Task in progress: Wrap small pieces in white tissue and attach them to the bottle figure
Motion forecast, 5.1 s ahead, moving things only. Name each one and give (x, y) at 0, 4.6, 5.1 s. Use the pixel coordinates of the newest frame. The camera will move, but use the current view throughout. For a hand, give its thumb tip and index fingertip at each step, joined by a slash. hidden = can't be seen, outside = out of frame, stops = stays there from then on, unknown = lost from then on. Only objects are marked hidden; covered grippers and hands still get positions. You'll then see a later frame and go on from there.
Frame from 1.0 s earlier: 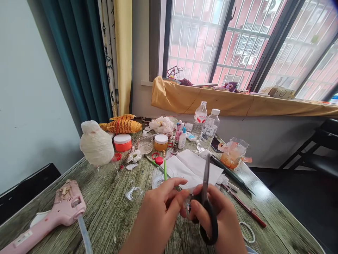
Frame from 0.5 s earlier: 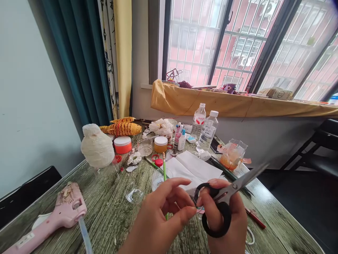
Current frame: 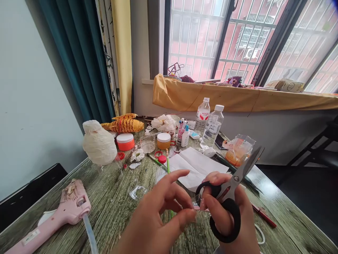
black-handled scissors: (228, 190) (197, 205) (195, 205)
small clear plastic piece: (196, 205) (187, 194) (186, 194)
left hand: (192, 207)/(189, 174) (185, 191)/(181, 217) (183, 188)/(179, 214)
right hand: (202, 191)/(211, 185) (184, 223)/(184, 217) (185, 212)/(183, 217)

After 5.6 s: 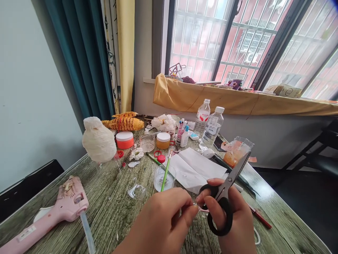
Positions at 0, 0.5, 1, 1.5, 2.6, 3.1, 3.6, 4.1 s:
black-handled scissors: (223, 193) (208, 196) (206, 191) (205, 190) (203, 192) stops
small clear plastic piece: (195, 204) (186, 215) (100, 168) (85, 114) (92, 116) stops
left hand: (192, 203)/(184, 225) (182, 226)/(188, 201) (97, 169)/(101, 160) (76, 116)/(89, 109) (95, 116)/(97, 116) (97, 116)/(97, 116) (99, 115)/(98, 115) (100, 115)/(98, 114)
right hand: (202, 195)/(208, 186) (187, 197)/(193, 194) (188, 190)/(193, 185) (187, 191)/(191, 184) (188, 192)/(191, 188) stops

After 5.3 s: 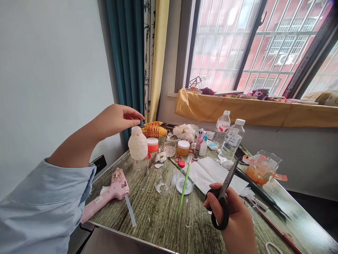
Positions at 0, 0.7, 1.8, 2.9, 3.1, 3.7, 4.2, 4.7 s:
black-handled scissors: (222, 195) (284, 181) (234, 181) (198, 228) stops
small clear plastic piece: (139, 122) (167, 178) (160, 169) hidden hidden hidden (143, 178) (143, 178)
crumpled white tissue: (227, 164) (227, 164) (227, 164) (227, 164) (224, 162) (214, 148) (178, 179) (176, 182)
left hand: (141, 117)/(144, 120) (168, 179)/(170, 179) (157, 168)/(160, 166) (158, 170)/(162, 168) (159, 170)/(163, 168) (167, 169)/(168, 160) (181, 188)/(175, 171) (179, 194)/(172, 174)
right hand: (207, 193)/(209, 189) (260, 191)/(260, 181) (240, 204)/(234, 181) (226, 169)/(227, 165) (220, 160)/(222, 157) (213, 148)/(213, 150) (178, 188)/(177, 174) (181, 186)/(178, 177)

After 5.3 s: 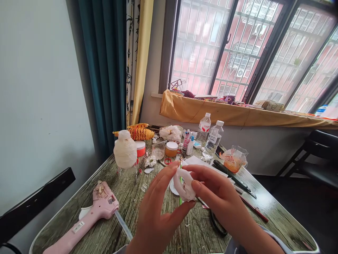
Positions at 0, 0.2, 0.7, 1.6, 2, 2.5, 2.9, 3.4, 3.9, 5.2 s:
crumpled white tissue: (184, 184) (184, 185) (185, 188) (180, 182) (177, 182) (182, 188) (183, 187) (178, 181) (179, 188) (173, 185)
left hand: (188, 196)/(178, 168) (187, 192)/(183, 169) (188, 196)/(186, 174) (176, 185)/(173, 174) (181, 185)/(179, 175) (184, 184)/(182, 178) (184, 187)/(185, 181) (183, 183)/(180, 175) (182, 182)/(179, 178) (172, 182)/(169, 177)
right hand: (190, 183)/(180, 172) (188, 182)/(178, 175) (191, 176)/(190, 186) (185, 175)/(177, 175) (181, 175)/(176, 182) (188, 172)/(185, 186) (190, 175)/(188, 191) (185, 170)/(179, 174) (186, 174)/(183, 185) (183, 188)/(183, 199)

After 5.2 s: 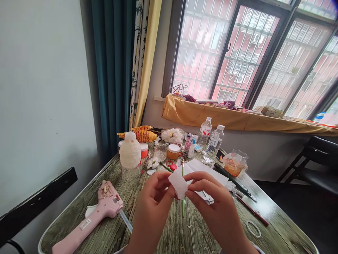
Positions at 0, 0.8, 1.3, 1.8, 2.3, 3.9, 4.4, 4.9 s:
crumpled white tissue: (178, 183) (185, 193) (198, 202) (192, 198) (183, 193) (200, 206) (185, 219) (174, 229)
left hand: (177, 182)/(174, 176) (185, 190)/(186, 184) (195, 195)/(195, 199) (186, 185)/(188, 196) (170, 180)/(170, 183) unknown
right hand: (188, 188)/(188, 197) (197, 184)/(194, 194) (210, 191)/(205, 187) (209, 198)/(195, 203) (208, 195)/(200, 201) (216, 193)/(216, 201) (214, 183)/(210, 192) (213, 182)/(207, 187)

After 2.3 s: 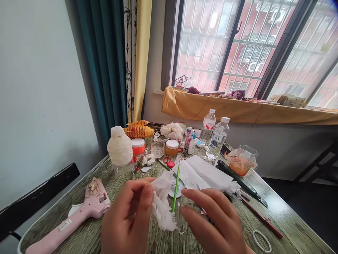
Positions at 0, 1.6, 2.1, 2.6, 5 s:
crumpled white tissue: (163, 201) (185, 218) (171, 228) (162, 235) (144, 238)
right hand: (195, 206)/(186, 212) (209, 201)/(207, 212) (208, 188)/(201, 198) (207, 186)/(199, 193) (181, 206)/(165, 208)

